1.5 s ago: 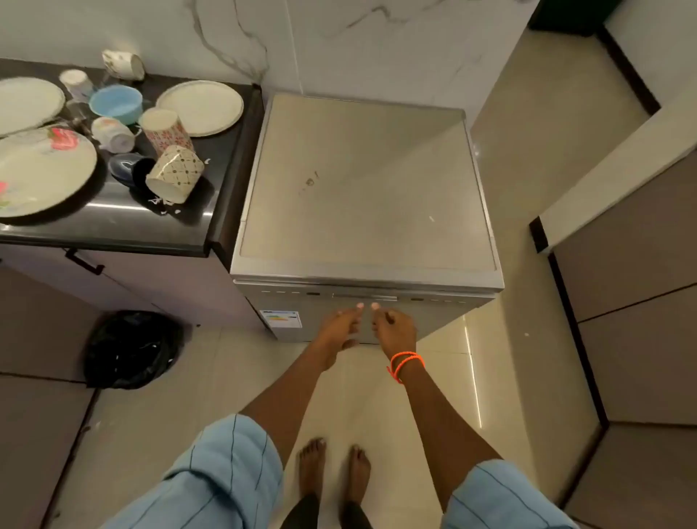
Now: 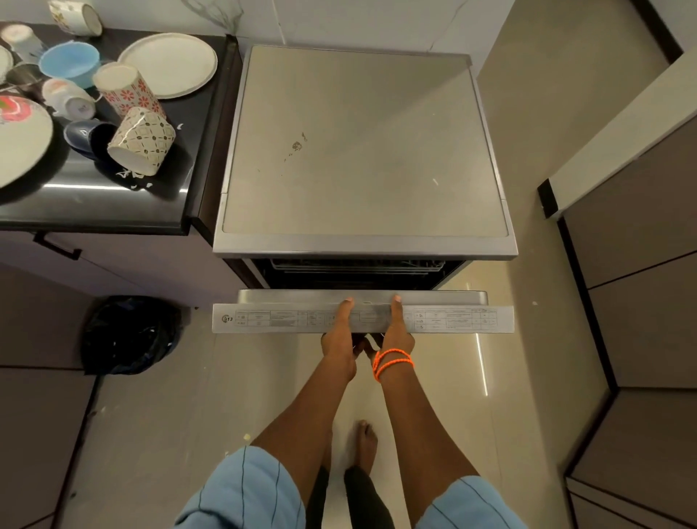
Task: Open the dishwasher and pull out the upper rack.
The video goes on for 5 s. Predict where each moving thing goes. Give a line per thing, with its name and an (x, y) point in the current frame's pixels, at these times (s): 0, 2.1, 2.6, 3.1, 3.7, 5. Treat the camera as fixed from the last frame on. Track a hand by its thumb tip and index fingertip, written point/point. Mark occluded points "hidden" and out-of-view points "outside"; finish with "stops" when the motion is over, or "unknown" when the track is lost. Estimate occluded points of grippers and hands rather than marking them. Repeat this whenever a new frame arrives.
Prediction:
steel dishwasher door: (363, 312) (347, 385) (345, 372) (348, 376) (352, 386) (352, 386)
left hand: (355, 303)/(352, 318) (345, 497)/(340, 510) (341, 488)/(334, 498) (340, 493)/(334, 507) (346, 427)/(337, 451) (344, 289)/(339, 259)

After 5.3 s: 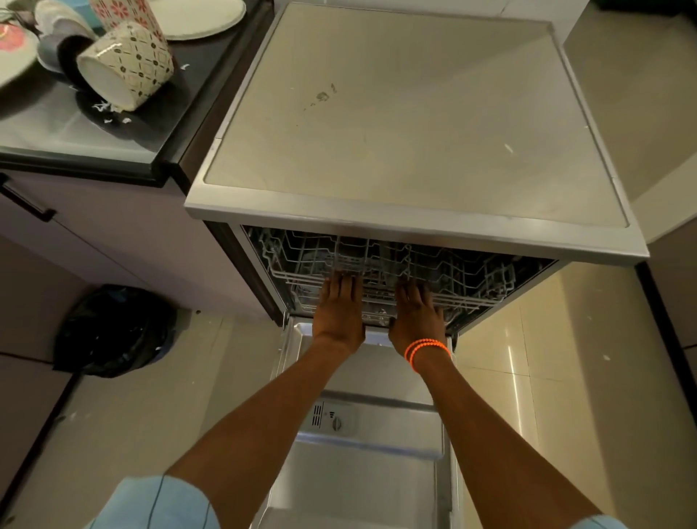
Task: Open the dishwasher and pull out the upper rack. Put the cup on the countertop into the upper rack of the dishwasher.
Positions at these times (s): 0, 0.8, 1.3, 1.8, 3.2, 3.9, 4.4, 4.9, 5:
grey wire upper rack: (383, 273) (382, 298) (385, 300) (385, 291) (374, 363) (377, 366) (389, 321) stops
left hand: (360, 320)/(355, 271) (358, 419)/(344, 359) (367, 446)/(353, 385) (362, 444)/(352, 387) outside outside outside outside outside
right hand: (395, 318)/(401, 280) (380, 421)/(398, 370) (390, 448)/(405, 390) (420, 454)/(427, 400) outside outside outside outside outside/(10, 509)

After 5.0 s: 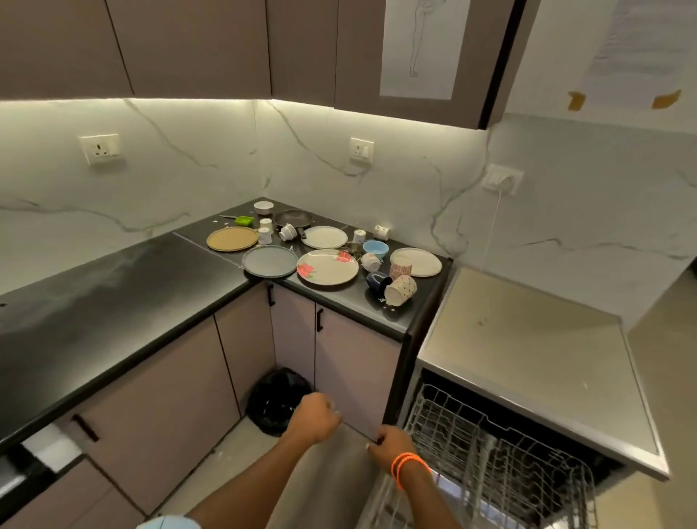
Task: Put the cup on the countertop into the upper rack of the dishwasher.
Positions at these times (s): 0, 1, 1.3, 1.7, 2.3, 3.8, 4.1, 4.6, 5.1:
pink floral mug: (401, 268) (401, 268) (401, 268) (402, 267) (405, 267) (460, 397) (461, 434) (447, 477) (415, 496)
cream lattice-patterned mug: (401, 290) (401, 290) (401, 290) (401, 291) (406, 282) (455, 469) (451, 508) (421, 517) (409, 528)
left hand: (334, 421)/(328, 424) (344, 286)/(339, 291) (371, 262)/(372, 266) (402, 262)/(405, 251) (407, 263)/(413, 253) (452, 402)/(481, 392) (451, 439)/(484, 435) (430, 477)/(468, 479) (399, 487)/(433, 499)
right hand: (366, 451)/(376, 452) (365, 300)/(365, 307) (396, 274)/(396, 283) (398, 269)/(420, 286) (404, 267)/(420, 277) (474, 460)/(464, 466) (472, 497)/(463, 492) (436, 494)/(425, 519) (406, 502)/outside

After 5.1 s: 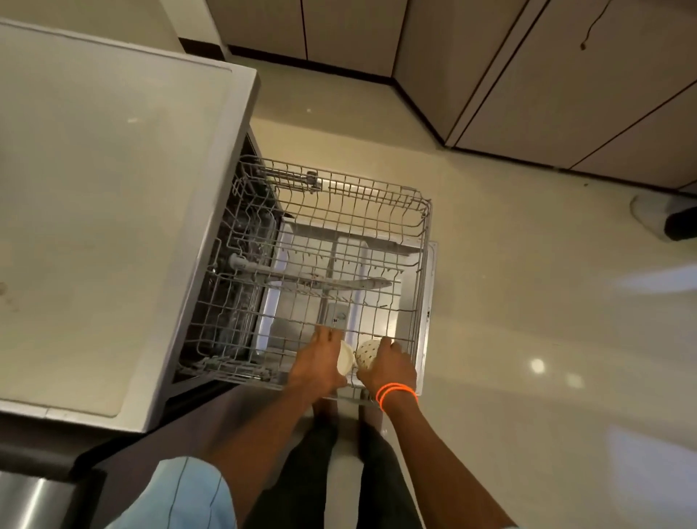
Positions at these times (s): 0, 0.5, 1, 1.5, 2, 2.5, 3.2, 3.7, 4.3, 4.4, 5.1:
cream lattice-patterned mug: (369, 356) (370, 361) (375, 366) hidden hidden hidden hidden hidden hidden hidden (375, 371)
dark blue cup: outside outside outside outside outside outside outside outside outside outside (290, 371)
small white cup with orange print: outside outside outside outside outside outside outside outside outside outside (208, 361)
left hand: (346, 383)/(341, 336) (350, 386)/(348, 341) (348, 388)/(341, 339) (298, 370)/(282, 338) outside outside outside outside outside outside (225, 395)/(201, 335)
right hand: (357, 370)/(384, 345) (358, 377)/(382, 351) (364, 390)/(390, 350) (341, 366)/(355, 339) outside/(143, 495) outside outside outside outside outside (269, 396)/(306, 360)

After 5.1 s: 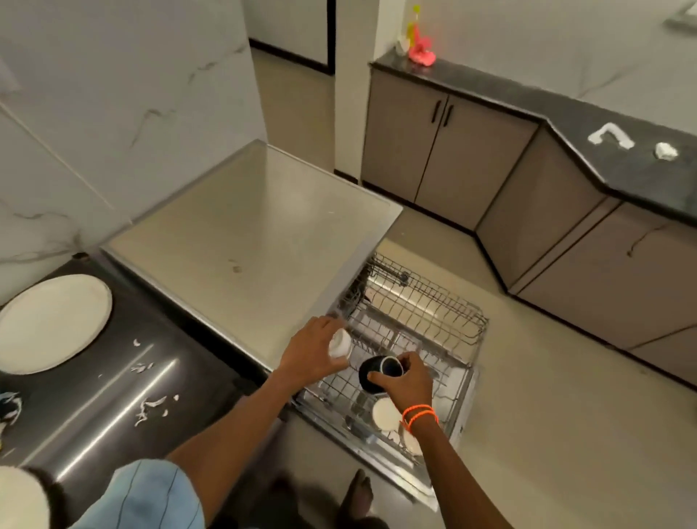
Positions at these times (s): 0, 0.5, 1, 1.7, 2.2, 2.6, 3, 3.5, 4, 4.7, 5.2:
dark blue cup: (379, 373) (364, 382) (359, 391) (357, 395) stops
small white cup with orange print: (339, 344) (349, 366) (345, 379) (339, 382) stops
left hand: (348, 362)/(346, 325) (356, 380)/(352, 357) (339, 391)/(351, 368) (338, 392)/(347, 369) (339, 378)/(338, 359) (302, 397)/(304, 387) (157, 456)/(162, 446) outside outside outside outside
right hand: (369, 376)/(395, 366) (352, 388)/(373, 374) (352, 394)/(367, 378) (348, 392)/(366, 377) (348, 383)/(361, 374) (314, 405)/(318, 391) (206, 453)/(216, 444) (13, 519)/(33, 511) outside outside outside

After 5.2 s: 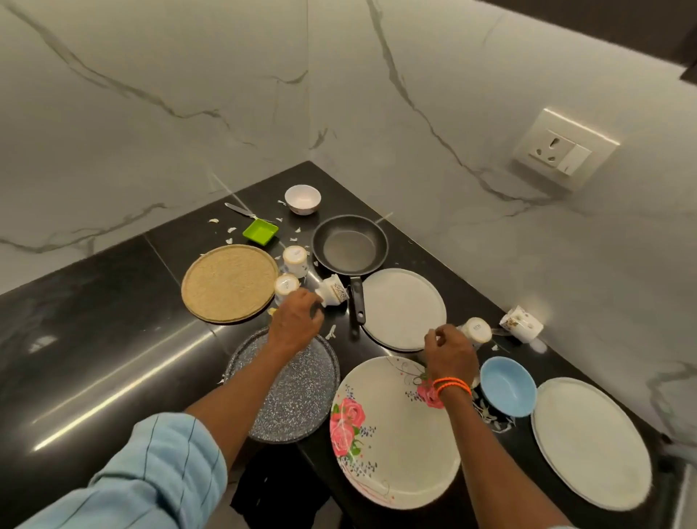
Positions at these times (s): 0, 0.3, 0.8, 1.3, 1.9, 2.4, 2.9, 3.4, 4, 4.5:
white teacup with patterned band: (332, 290) (338, 289) (340, 286) (343, 256) (449, 343) outside outside outside outside outside
small white cup with blue print: (475, 333) (471, 330) (466, 329) (478, 331) (560, 439) outside outside outside outside outside
left hand: (318, 313)/(318, 303) (343, 308)/(332, 275) (346, 305)/(327, 281) (348, 266)/(328, 246) (461, 356)/(448, 328) outside outside outside outside outside
right hand: (435, 332)/(435, 337) (460, 335)/(484, 321) (457, 331)/(476, 315) (461, 334)/(485, 318) (538, 439)/(580, 429) outside outside outside outside outside

